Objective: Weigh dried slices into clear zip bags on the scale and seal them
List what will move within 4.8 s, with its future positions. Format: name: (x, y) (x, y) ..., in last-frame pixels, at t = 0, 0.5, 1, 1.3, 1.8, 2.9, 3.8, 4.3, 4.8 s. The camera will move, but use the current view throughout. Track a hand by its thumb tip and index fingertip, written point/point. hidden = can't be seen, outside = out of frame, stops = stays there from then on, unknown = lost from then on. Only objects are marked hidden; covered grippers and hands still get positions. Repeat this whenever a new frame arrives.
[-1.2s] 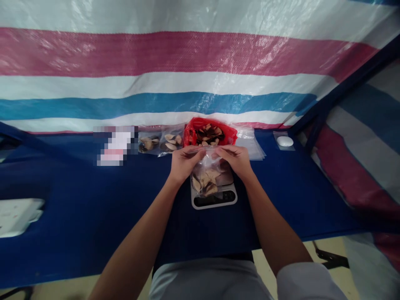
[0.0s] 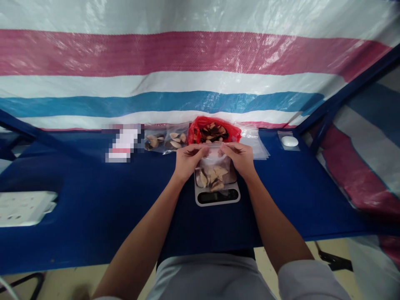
clear zip bag full of dried slices: (213, 171) (212, 172) (212, 171) (212, 170) (206, 167) (153, 127) (151, 131) (152, 130) (153, 136)
left hand: (210, 148)/(209, 151) (208, 148)/(207, 151) (207, 146)/(206, 149) (208, 147)/(208, 147) (199, 144)/(200, 148) (157, 151)/(154, 131) (157, 145)/(160, 134) (156, 143)/(160, 136) (167, 155)/(171, 144)
right hand: (220, 147)/(220, 149) (217, 148)/(218, 151) (220, 146)/(218, 148) (222, 146)/(219, 149) (220, 151)/(216, 147) (154, 121)/(154, 117) (167, 148)/(166, 144) (168, 151)/(166, 141) (189, 153)/(183, 146)

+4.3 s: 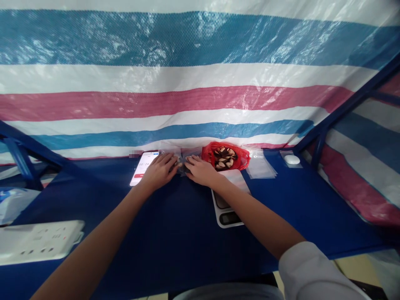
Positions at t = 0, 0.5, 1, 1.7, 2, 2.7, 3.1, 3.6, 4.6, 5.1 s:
clear zip bag full of dried slices: (171, 154) (174, 162) stops
clear zip bag: hidden hidden hidden hidden hidden hidden hidden (256, 162) (248, 169) (227, 168)
left hand: (178, 166)/(180, 160) (190, 177)/(192, 168) (205, 191)/(204, 179) stops
right hand: (187, 173)/(184, 164) (209, 174)/(202, 168) (253, 185)/(250, 175) (252, 186)/(248, 176) (252, 186)/(248, 176) (257, 171)/(253, 164) (252, 168)/(249, 166) (256, 165)/(254, 163) (255, 166)/(246, 165) (240, 164)/(232, 164)

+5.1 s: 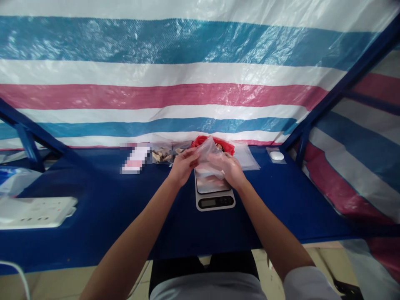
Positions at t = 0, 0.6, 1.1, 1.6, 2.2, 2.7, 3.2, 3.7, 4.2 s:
clear zip bag: (208, 158) (195, 155) (189, 164) (194, 161) (193, 164) (194, 164) (196, 163) (202, 158) (200, 157)
left hand: (201, 154)/(199, 150) (188, 149)/(188, 146) (188, 146)/(187, 144) (193, 144)/(191, 145) (198, 148)/(197, 154) (202, 149)/(200, 155) (195, 153)/(192, 158) (215, 165)/(202, 142) (206, 159)/(201, 144)
right hand: (218, 154)/(213, 155) (201, 140)/(199, 136) (197, 147)/(196, 149) (202, 146)/(202, 149) (200, 149)/(200, 154) (203, 154)/(206, 160) (207, 151)/(207, 155) (208, 149)/(207, 153) (209, 147)/(209, 151)

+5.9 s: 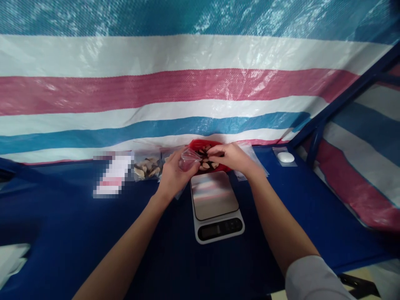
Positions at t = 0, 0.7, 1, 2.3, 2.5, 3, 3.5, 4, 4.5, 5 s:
clear zip bag: (187, 169) (183, 169) (183, 169) (183, 169) (188, 171) (189, 177) stops
pinch of dried slices: hidden hidden hidden (208, 155) (204, 157) (198, 163) hidden hidden hidden hidden
left hand: (198, 163)/(191, 148) (195, 164)/(189, 148) (195, 163)/(190, 148) (196, 165)/(192, 149) (201, 170)/(198, 153) (206, 175)/(203, 156) (208, 175)/(200, 153) (201, 165)/(193, 150) (202, 168)/(196, 152) (203, 168)/(196, 151)
right hand: (209, 159)/(206, 158) (202, 166)/(203, 167) (202, 166)/(203, 167) (208, 157)/(205, 159) (205, 160)/(202, 159) (201, 165)/(200, 169) (201, 167)/(192, 164) (217, 162)/(213, 162) (219, 165)/(214, 166) (214, 164)/(211, 166)

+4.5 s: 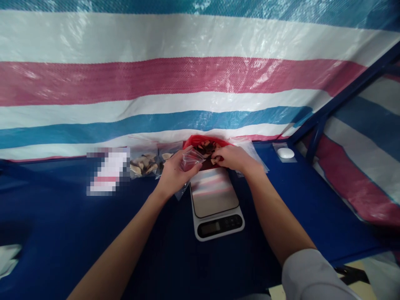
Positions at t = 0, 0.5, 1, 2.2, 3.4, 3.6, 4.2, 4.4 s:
clear zip bag: (187, 170) (187, 171) (187, 170) (189, 176) (177, 171) (174, 170) (169, 168) (169, 169)
pinch of dried slices: (214, 160) (211, 159) (210, 155) (195, 163) hidden hidden hidden hidden
left hand: (201, 164)/(195, 148) (202, 165)/(195, 147) (201, 165)/(195, 148) (209, 176)/(201, 149) (191, 159)/(186, 145) (186, 157)/(180, 143) (179, 154)/(175, 142) (179, 155)/(176, 143)
right hand: (218, 161)/(214, 163) (213, 160)/(210, 163) (213, 156)/(209, 157) (200, 166)/(193, 165) (208, 160)/(201, 158) (207, 157)/(201, 157) (192, 164)/(187, 161) (192, 166)/(187, 161)

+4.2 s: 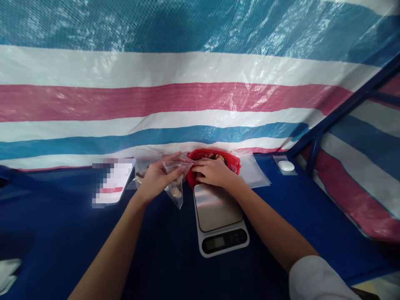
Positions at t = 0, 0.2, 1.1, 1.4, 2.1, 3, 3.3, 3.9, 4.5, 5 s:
clear zip bag: (176, 180) (176, 181) (177, 180) (178, 180) (180, 181) (182, 182) (182, 182) (185, 182) (192, 184) (192, 187)
small bunch of dried slices: hidden hidden hidden hidden hidden (204, 162) (205, 162) (207, 159) (207, 169) (203, 172)
left hand: (186, 167)/(182, 154) (186, 168)/(182, 155) (187, 168)/(183, 154) (189, 168)/(186, 155) (193, 169)/(189, 156) (196, 171)/(190, 158) (196, 171)/(191, 158) (200, 173)/(195, 158) (210, 181)/(205, 161) (211, 184)/(207, 165)
right hand: (197, 176)/(192, 173) (196, 178)/(191, 172) (198, 166)/(193, 163) (200, 165)/(198, 162) (204, 167)/(201, 166) (204, 164)/(203, 161) (204, 164)/(204, 161) (209, 160)/(205, 153) (209, 169)/(205, 172) (203, 173)/(197, 172)

